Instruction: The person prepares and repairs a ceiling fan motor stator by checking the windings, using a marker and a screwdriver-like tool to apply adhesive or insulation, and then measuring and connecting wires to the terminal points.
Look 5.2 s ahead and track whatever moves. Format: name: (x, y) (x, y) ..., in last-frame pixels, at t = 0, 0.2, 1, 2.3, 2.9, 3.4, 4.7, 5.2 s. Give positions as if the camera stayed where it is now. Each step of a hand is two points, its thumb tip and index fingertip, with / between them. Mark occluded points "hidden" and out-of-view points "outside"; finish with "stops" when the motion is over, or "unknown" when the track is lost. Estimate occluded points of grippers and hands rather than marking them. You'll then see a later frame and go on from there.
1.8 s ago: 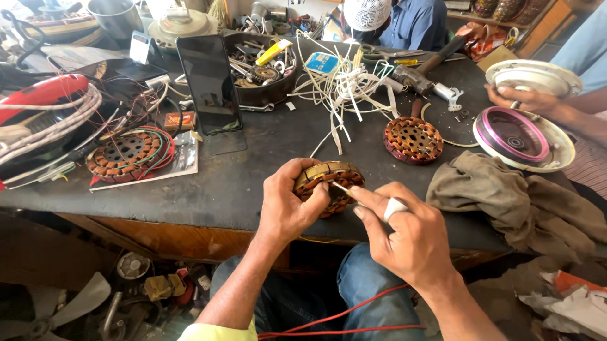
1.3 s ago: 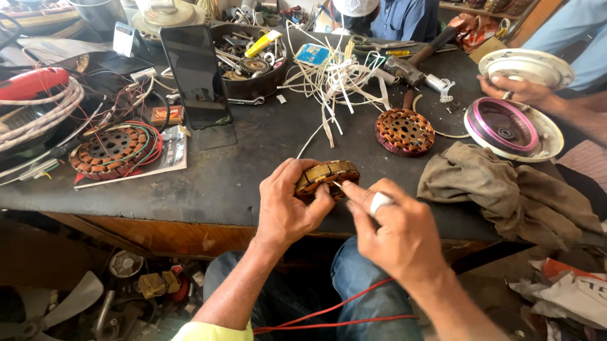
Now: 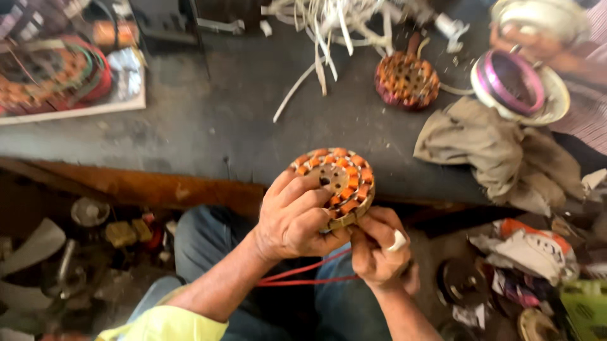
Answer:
red and yellow tester screwdriver: hidden hidden hidden hidden (427, 266) (366, 259) (349, 247) (410, 194)
left hand: (338, 213)/(323, 211) (344, 232)/(312, 227) (348, 232)/(330, 229) (345, 227)/(319, 221) (343, 230)/(321, 220) (342, 237)/(327, 216) (342, 238)/(327, 210) (336, 223)/(320, 206)
right hand: (358, 223)/(360, 212) (359, 229)/(360, 221) (351, 230)/(360, 225) (361, 230)/(363, 221) (444, 261)/(461, 241) (407, 249)/(463, 220) (389, 241)/(418, 213) (432, 195)/(459, 179)

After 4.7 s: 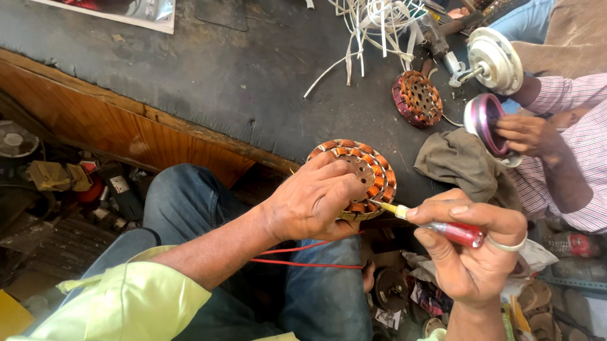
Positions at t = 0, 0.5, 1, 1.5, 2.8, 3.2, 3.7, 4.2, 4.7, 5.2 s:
copper-wound fan stator with yellow lead: (357, 177) (362, 172) (372, 109) (334, 107) (354, 109) stops
red and yellow tester screwdriver: (429, 222) (463, 187) (413, 140) (418, 139) (422, 137) (427, 141) stops
red test lead wire: (303, 260) (303, 260) (303, 260) (303, 260) (303, 260) (303, 260) (303, 260) (263, 246) (334, 269) (358, 264)
left hand: (355, 222)/(362, 190) (361, 205)/(364, 183) (380, 73)/(359, 62) (321, 62)/(297, 64) (329, 179)/(351, 163) (325, 164)/(336, 159) (243, 226)/(235, 227) (204, 221)/(228, 203) (359, 315)/(359, 317) (364, 276)/(370, 252)
right hand: (418, 230)/(462, 208) (463, 198)/(490, 189) (420, 148)/(428, 143) (422, 146)/(434, 140) (429, 157)/(434, 150) (433, 162)/(438, 155) (285, 285)/(288, 241) (324, 287)/(320, 275) (367, 288)/(341, 248) (361, 286)/(358, 271)

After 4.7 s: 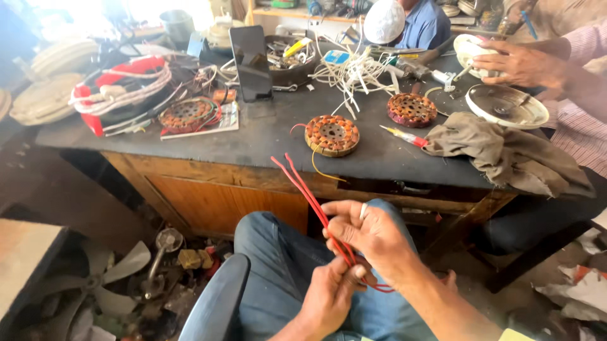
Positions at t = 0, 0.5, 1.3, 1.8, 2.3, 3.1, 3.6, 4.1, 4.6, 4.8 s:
red test lead wire: (332, 232) (358, 234) (377, 232) (363, 223) (360, 224) (352, 216) (346, 216) (357, 220) (356, 233) (356, 234)
left hand: (360, 265)/(367, 272) (344, 226)/(353, 216) (259, 157)/(258, 149) (269, 145)/(272, 138) (267, 147)/(269, 141) (267, 144)/(269, 139) (266, 144)/(269, 138) (252, 146)/(253, 144) (274, 161)/(275, 161) (276, 162)/(277, 161)
right hand: (336, 224)/(324, 210) (367, 251)/(363, 242) (447, 149)/(439, 138) (411, 164)/(404, 158) (409, 163)/(402, 156) (424, 172)/(412, 164) (413, 193)/(401, 181) (431, 176)/(423, 168) (423, 171)/(418, 164) (421, 171)/(415, 163)

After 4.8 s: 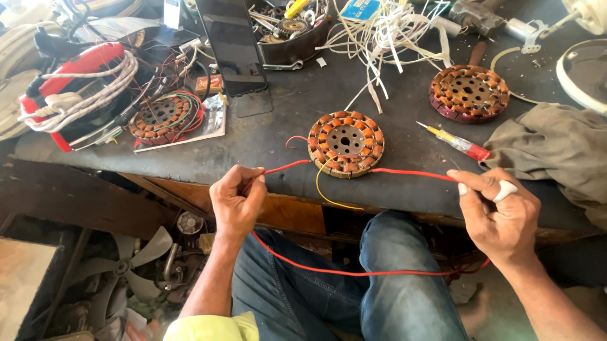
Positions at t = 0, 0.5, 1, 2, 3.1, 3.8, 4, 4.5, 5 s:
red test lead wire: (365, 274) (369, 275) (367, 281) (366, 281) (366, 273) (368, 276) (369, 277) (367, 278) (376, 283)
left hand: (260, 176)/(261, 174) (258, 173)/(259, 172) (283, 191)/(284, 188) (287, 191)/(289, 188) (257, 174)/(256, 172) (265, 177)/(263, 178) (266, 177)/(264, 179) (267, 179)/(265, 183) (308, 220)/(307, 224)

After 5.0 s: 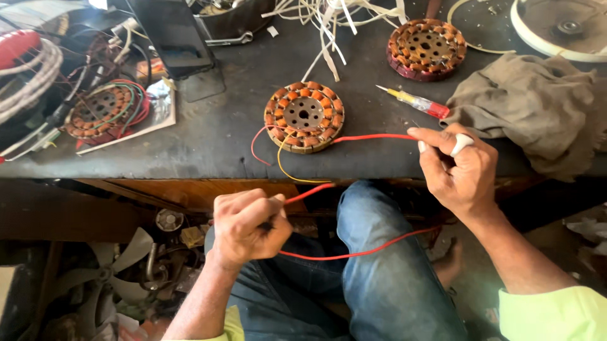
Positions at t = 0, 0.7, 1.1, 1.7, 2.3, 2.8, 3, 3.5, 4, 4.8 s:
red test lead wire: (353, 255) (339, 261) (340, 262) (341, 262) (338, 268) (339, 269) (339, 269) (337, 271) (337, 275) (340, 285)
left hand: (276, 203)/(275, 207) (236, 202)/(230, 210) (237, 204)/(230, 213) (236, 203)/(231, 209) (236, 212)/(233, 213) (234, 213)/(230, 212) (230, 215)/(226, 213) (236, 210)/(231, 211) (230, 206)/(229, 208) (253, 221)/(250, 220)

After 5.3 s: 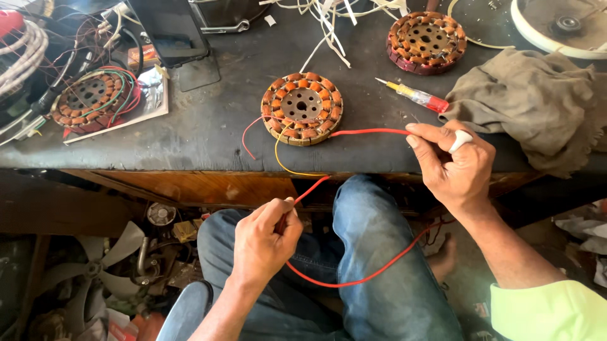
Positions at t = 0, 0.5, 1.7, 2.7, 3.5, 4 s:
red test lead wire: (360, 281) (363, 288) (357, 271) (358, 287) (338, 266) (341, 267)
left hand: (293, 210)/(291, 207) (293, 215)/(291, 212) (272, 199)/(268, 194) (293, 217)/(291, 211) (229, 210)/(225, 210) (230, 212)/(226, 212)

